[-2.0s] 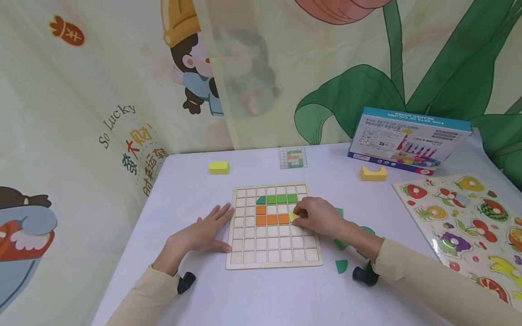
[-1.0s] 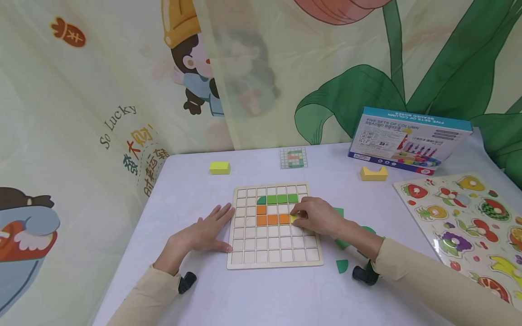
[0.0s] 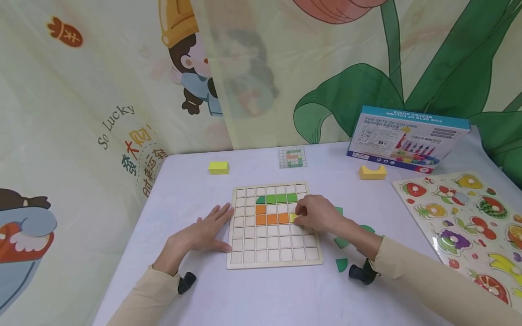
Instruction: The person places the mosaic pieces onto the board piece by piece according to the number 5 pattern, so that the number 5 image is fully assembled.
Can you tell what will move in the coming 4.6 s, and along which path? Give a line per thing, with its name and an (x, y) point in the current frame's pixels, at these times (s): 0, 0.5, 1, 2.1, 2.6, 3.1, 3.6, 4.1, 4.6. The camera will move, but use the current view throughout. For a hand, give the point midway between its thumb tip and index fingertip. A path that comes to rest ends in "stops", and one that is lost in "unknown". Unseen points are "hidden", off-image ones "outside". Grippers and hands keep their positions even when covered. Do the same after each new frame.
teal green square tile: (338, 211) (338, 211) (337, 212) (296, 228) stops
teal green square tile: (341, 242) (341, 242) (341, 242) (341, 242) (341, 242) (341, 242) (341, 242) (342, 242) (334, 234)
right hand: (295, 219) (335, 206) (338, 214) (297, 232) (301, 228) (336, 230) (343, 240) (344, 243) (335, 237)

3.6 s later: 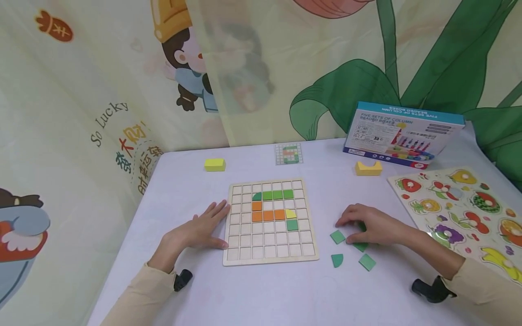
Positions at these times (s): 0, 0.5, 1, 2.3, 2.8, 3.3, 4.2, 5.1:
teal green square tile: (337, 236) (337, 238) (330, 230) (293, 236) stops
teal green square tile: (360, 245) (360, 245) (360, 245) (360, 245) (360, 245) (360, 245) (358, 241) (309, 237)
right hand: (339, 236) (340, 239) (331, 233) (295, 239) (302, 235) (352, 225) (357, 244) (308, 242)

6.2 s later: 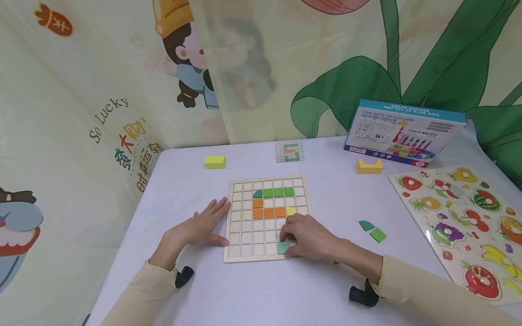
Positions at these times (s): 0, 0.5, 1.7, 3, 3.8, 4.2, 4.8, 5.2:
green quarter-circle tile: (366, 225) (366, 225) (357, 222) (298, 244) stops
right hand: (282, 253) (302, 237) (350, 227) (297, 249) (293, 247) (295, 250) (296, 249) (314, 237)

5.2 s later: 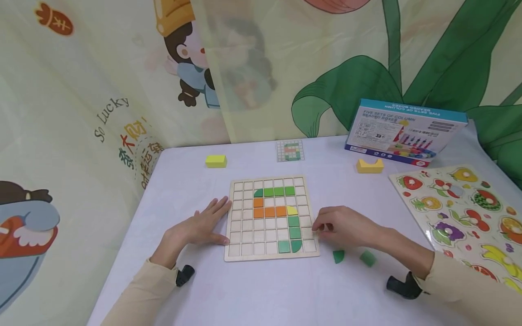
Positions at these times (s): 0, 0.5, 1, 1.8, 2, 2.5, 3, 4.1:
teal green square tile: (368, 258) (368, 258) (366, 257) (302, 222) (283, 234) (274, 247) stops
right hand: (315, 236) (351, 246) (360, 262) (298, 227) (280, 240) (271, 253) stops

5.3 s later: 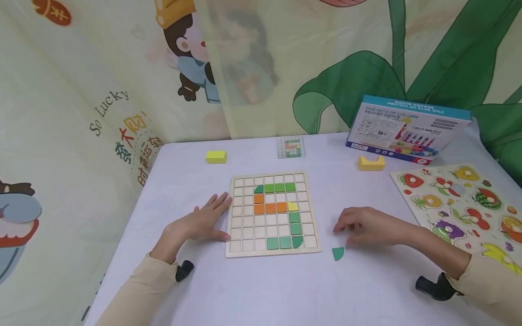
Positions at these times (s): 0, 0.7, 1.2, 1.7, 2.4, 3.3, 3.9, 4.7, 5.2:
green quarter-circle tile: (338, 253) (337, 254) (320, 242) (279, 221) (260, 239) (260, 244) stops
right hand: (338, 241) (334, 259) (316, 247) (275, 226) (256, 246) (257, 245) (260, 245) (351, 222) (374, 230)

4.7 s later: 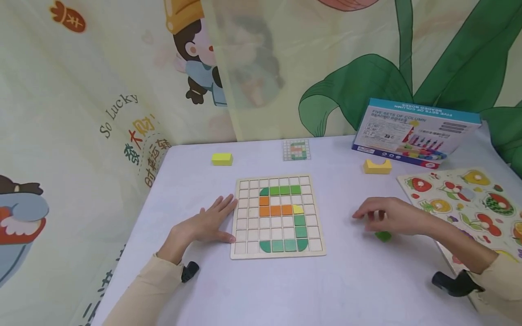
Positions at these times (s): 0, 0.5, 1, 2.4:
lime green square tile: (383, 235) (383, 233) (337, 216) (268, 231)
right hand: (357, 225) (380, 234) (337, 218) (267, 234)

